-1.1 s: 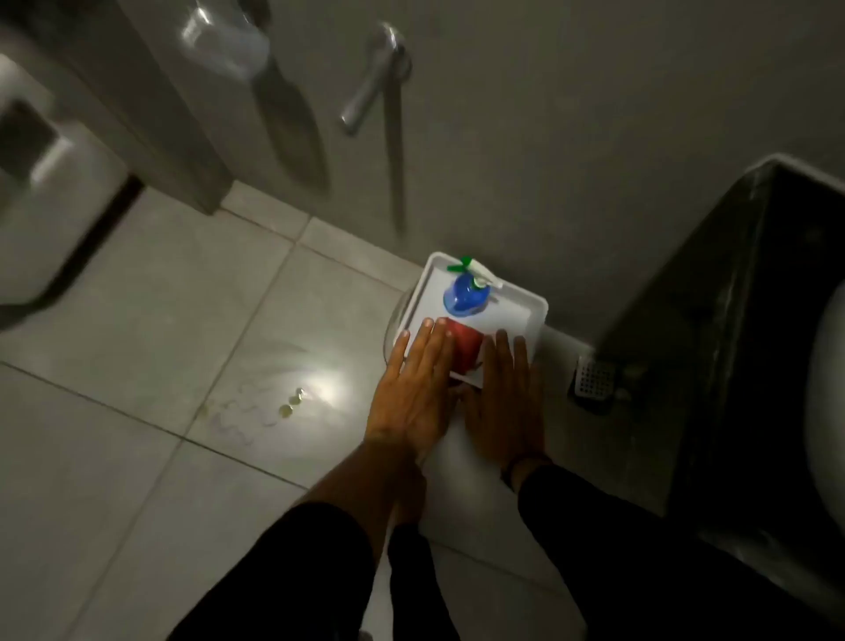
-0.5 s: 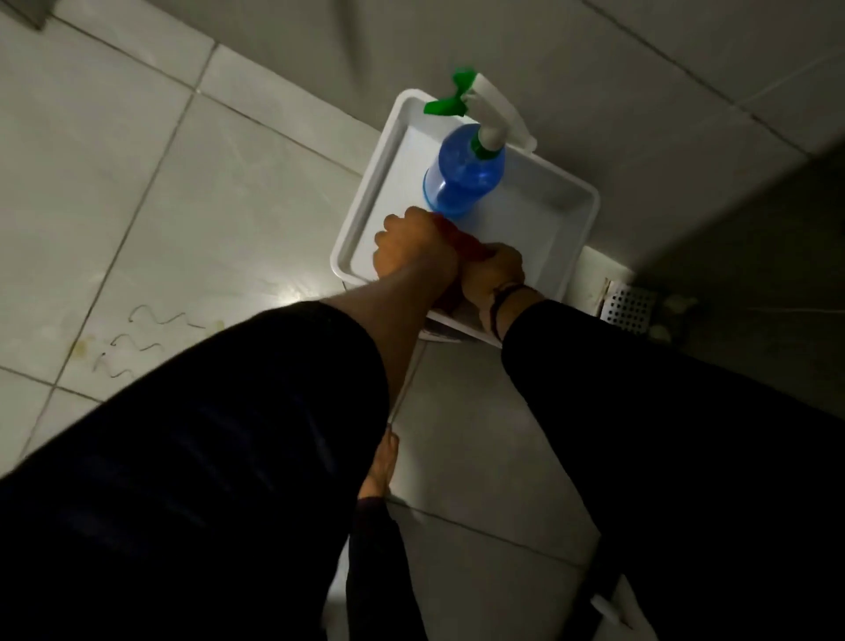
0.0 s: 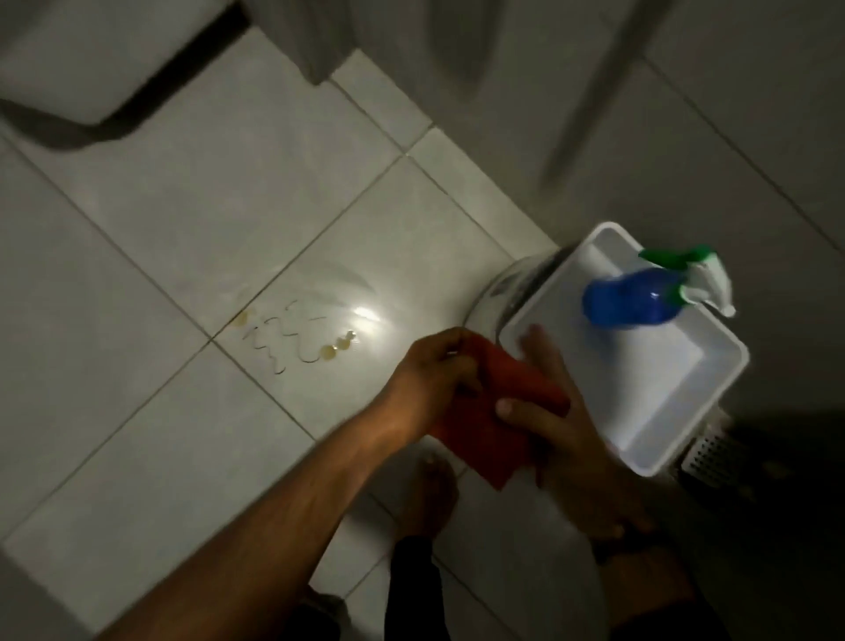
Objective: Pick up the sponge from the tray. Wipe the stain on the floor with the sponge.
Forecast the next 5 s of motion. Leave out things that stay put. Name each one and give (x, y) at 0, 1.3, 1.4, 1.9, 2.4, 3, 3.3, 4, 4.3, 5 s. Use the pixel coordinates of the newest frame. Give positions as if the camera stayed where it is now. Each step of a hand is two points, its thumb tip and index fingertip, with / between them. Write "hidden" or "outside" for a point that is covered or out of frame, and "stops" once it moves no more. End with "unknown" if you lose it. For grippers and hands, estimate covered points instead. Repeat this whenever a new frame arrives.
red sponge: (494, 410) (237, 335) (250, 372) (335, 349) (278, 297) (283, 378) (228, 327) (262, 351) (286, 295) (306, 319)
left hand: (454, 380)/(476, 362) (228, 413)/(199, 395) (229, 415)/(200, 397) (227, 413)/(198, 395) (228, 413)/(200, 395) (229, 414)/(197, 396) (228, 414)/(200, 395) (229, 413)/(201, 395) (228, 414)/(201, 394) (231, 413)/(207, 398)
right hand: (476, 402)/(499, 335) (225, 355)/(221, 320) (255, 397)/(244, 367) (322, 354)/(328, 322) (272, 321)/(270, 287) (280, 387)/(271, 359) (218, 347)/(209, 315) (272, 376)/(257, 345) (271, 306)/(284, 273) (292, 324)/(302, 302)

